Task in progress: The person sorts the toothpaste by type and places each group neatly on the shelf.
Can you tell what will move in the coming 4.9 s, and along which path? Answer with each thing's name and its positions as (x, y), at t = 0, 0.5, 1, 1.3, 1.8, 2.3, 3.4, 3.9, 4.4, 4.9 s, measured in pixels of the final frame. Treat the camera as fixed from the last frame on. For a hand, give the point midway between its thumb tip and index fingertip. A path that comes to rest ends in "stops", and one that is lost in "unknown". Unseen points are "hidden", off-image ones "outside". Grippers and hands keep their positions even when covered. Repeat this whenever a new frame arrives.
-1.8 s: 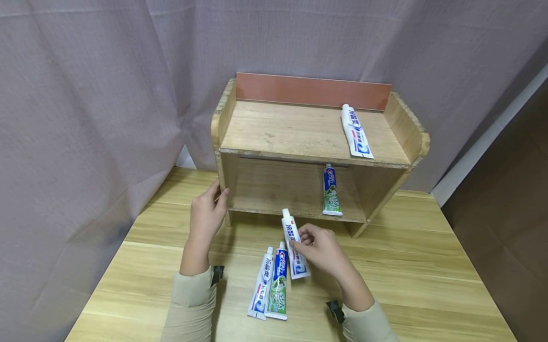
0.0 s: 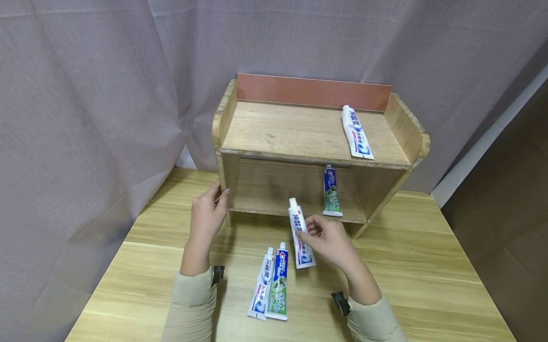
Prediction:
white toothpaste tube: (300, 235) (300, 231) (300, 230) (301, 229) (302, 228) (303, 226) (306, 218) (308, 215) (310, 212) (312, 209)
right hand: (309, 231) (310, 228) (309, 227) (310, 226) (311, 225) (312, 224) (315, 216) (317, 213) (319, 210) (321, 207)

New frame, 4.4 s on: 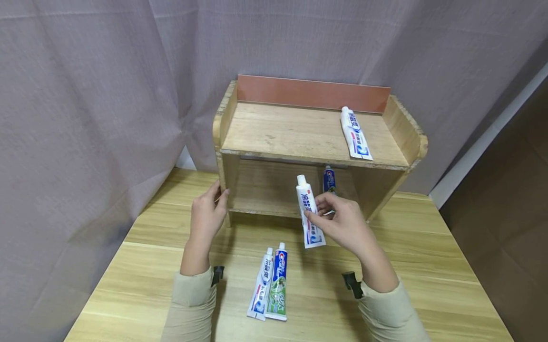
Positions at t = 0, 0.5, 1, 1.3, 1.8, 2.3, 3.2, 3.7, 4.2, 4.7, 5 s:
white toothpaste tube: (309, 213) (311, 209) (311, 206) (312, 204) (311, 201) (313, 198) (313, 192) (313, 188) (313, 183) (311, 176) (312, 173)
right hand: (318, 211) (320, 207) (321, 204) (321, 203) (321, 200) (322, 196) (322, 192) (323, 188) (322, 182) (321, 176) (321, 172)

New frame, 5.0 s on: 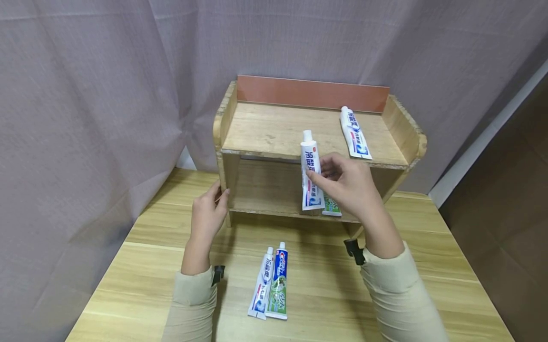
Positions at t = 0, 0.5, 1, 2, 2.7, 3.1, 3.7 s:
white toothpaste tube: (312, 172) (312, 166) (312, 161) (311, 141) (309, 134) (306, 131) (307, 125)
right hand: (321, 171) (321, 165) (322, 160) (322, 139) (318, 132) (314, 127) (316, 121)

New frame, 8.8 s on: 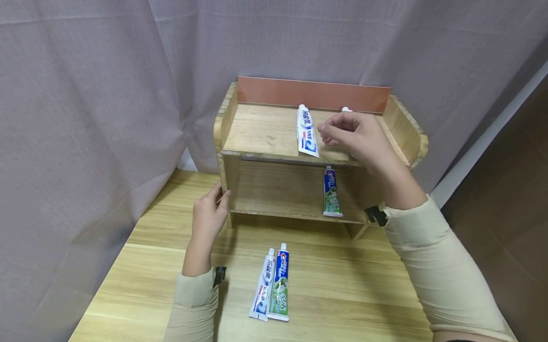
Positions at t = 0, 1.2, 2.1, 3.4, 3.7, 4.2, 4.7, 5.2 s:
right hand: (329, 129) (333, 151) (332, 163) (316, 202) (313, 210) (309, 222) (306, 232) (304, 238)

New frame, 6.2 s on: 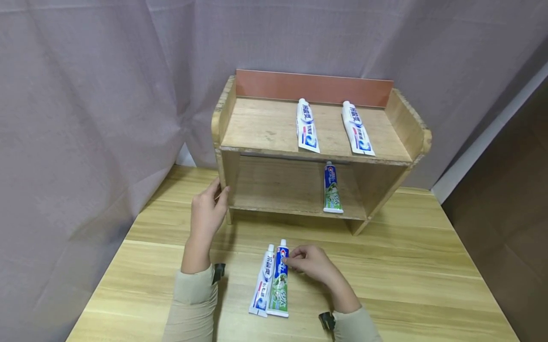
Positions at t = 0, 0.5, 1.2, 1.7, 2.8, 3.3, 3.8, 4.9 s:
blue and green Crest toothpaste tube: (280, 279) (280, 279) (285, 278) (289, 269) (293, 256) (293, 253) (296, 249) (297, 240)
right hand: (295, 259) (292, 272) (294, 271) (295, 261) (299, 249) (300, 246) (303, 243) (304, 235)

